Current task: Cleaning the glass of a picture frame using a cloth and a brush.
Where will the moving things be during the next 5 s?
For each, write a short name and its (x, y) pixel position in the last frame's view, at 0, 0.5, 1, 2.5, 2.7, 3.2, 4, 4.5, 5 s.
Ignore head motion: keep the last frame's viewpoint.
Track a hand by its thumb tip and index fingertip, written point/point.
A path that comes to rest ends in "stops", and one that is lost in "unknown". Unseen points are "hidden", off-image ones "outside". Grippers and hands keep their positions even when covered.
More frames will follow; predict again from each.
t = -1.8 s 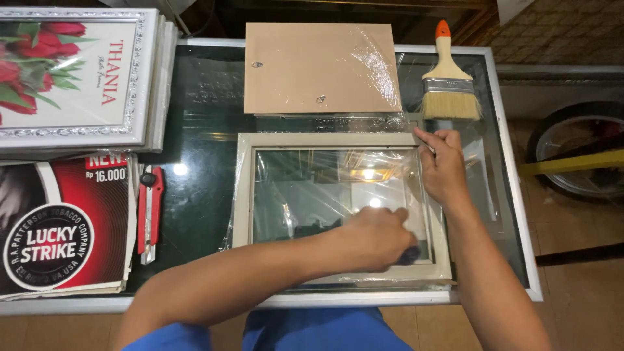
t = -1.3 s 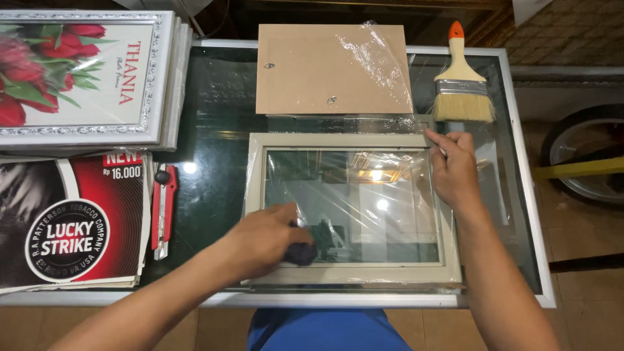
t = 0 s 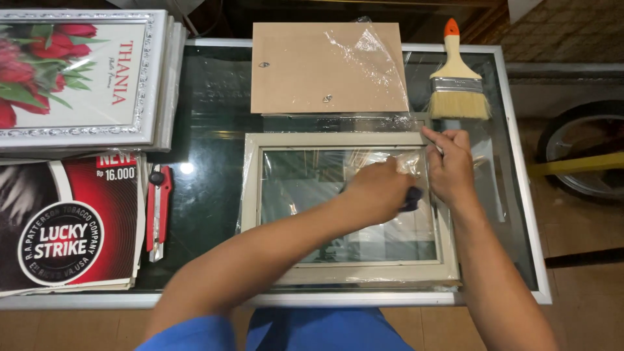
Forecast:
dark blue cloth: (410, 198) (314, 185) (397, 166) (405, 173) (374, 162) (401, 178) (333, 174) (421, 167) (347, 169)
left hand: (400, 204)/(406, 189) (316, 195)/(310, 177) (385, 175)/(380, 167) (253, 134)/(251, 132) (256, 134)/(254, 133) (256, 135)/(254, 134) (254, 136)/(252, 138) (268, 144)/(264, 145) (266, 148)/(266, 149)
right hand: (430, 150)/(423, 130) (431, 150)/(423, 130) (431, 149)/(424, 128) (419, 166)/(411, 141) (322, 182)/(329, 156) (376, 174)/(398, 142) (344, 189)/(325, 160) (422, 159)/(448, 144) (347, 181)/(349, 158)

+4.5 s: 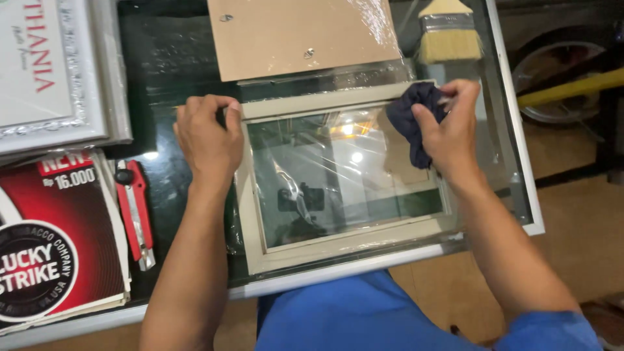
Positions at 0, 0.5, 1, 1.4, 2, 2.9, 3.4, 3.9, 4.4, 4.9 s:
dark blue cloth: (415, 117) (334, 129) (276, 209) (417, 196) (385, 168) (343, 131) (274, 194) (358, 154) (360, 132) (268, 123)
right hand: (415, 108)/(445, 88) (335, 143)/(335, 116) (300, 226)/(274, 220) (427, 203)/(410, 199) (393, 182)/(382, 163) (344, 143)/(343, 130) (283, 222)/(275, 210) (351, 161)/(358, 147) (360, 134)/(361, 122) (265, 145)/(263, 126)

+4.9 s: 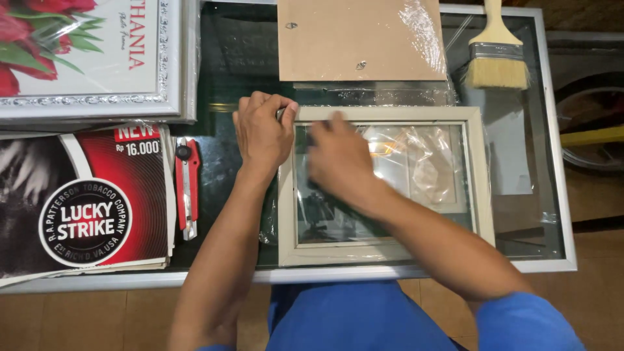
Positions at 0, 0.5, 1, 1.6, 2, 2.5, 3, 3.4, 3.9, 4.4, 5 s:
dark blue cloth: (320, 132) (456, 150) (304, 131) (460, 214) (304, 193) (453, 180) (345, 160) (399, 157) (413, 145) (398, 147) (379, 151)
right hand: (314, 151)/(315, 134) (454, 147)/(462, 137) (305, 151)/(299, 137) (468, 229)/(458, 218) (318, 213)/(303, 207) (450, 189)/(452, 174) (344, 172)/(350, 159) (399, 160)/(407, 151) (412, 145)/(417, 138) (302, 146)/(305, 128) (378, 161)/(384, 151)

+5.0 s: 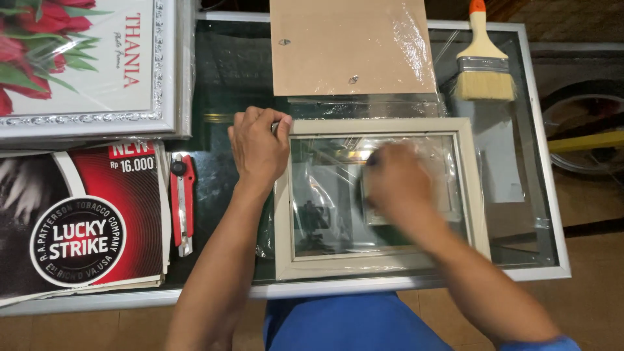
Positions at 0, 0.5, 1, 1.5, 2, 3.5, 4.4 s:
dark blue cloth: (374, 161) (334, 198) (360, 203) (418, 202) (302, 195) (436, 229) (364, 203)
right hand: (374, 171)/(380, 161) (345, 221)/(337, 209) (353, 223)/(355, 210) (414, 214)/(416, 193) (299, 211)/(299, 187) (441, 243)/(429, 221) (375, 217)/(363, 194)

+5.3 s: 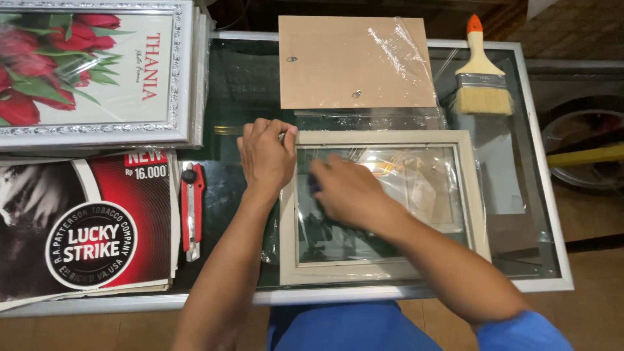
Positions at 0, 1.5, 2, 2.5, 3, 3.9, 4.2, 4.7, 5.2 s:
dark blue cloth: (315, 182) (318, 173) (308, 252) (452, 164) (424, 244) (523, 181) stops
paintbrush with orange-tipped handle: (480, 69) (480, 69) (480, 69) (480, 69) (480, 69) (480, 69) (472, 68) (389, 125) (484, 154)
right hand: (322, 199)/(318, 171) (324, 183)/(323, 164) (321, 263)/(312, 247) (445, 167)/(439, 153) (427, 260)/(414, 240) (503, 120)/(521, 109) (445, 86)/(489, 62) (335, 187)/(373, 106) (460, 191)/(480, 136)

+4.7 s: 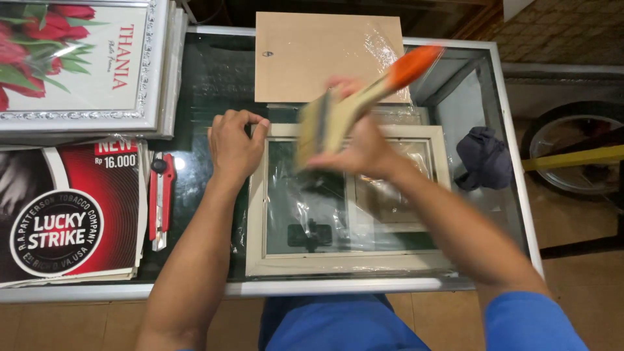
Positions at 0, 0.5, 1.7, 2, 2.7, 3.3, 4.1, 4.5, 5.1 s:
paintbrush with orange-tipped handle: (351, 109) (452, 142) (302, 229) (470, 203) (399, 229) (376, 134) (313, 181) (292, 155) (330, 177)
left hand: (266, 127)/(261, 127) (267, 125)/(262, 126) (260, 126)/(258, 127) (261, 124)/(259, 127) (260, 125)/(258, 127) (264, 126)/(259, 129) (263, 127)/(258, 128) (259, 128)/(259, 128) (330, 193)/(330, 158)
right hand: (300, 173)/(337, 91) (430, 179)/(449, 124) (288, 265)/(289, 213) (449, 229)/(452, 193) (408, 249)/(390, 232) (375, 150)/(372, 135) (322, 200)/(316, 185) (298, 158)/(288, 148) (334, 199)/(332, 159)

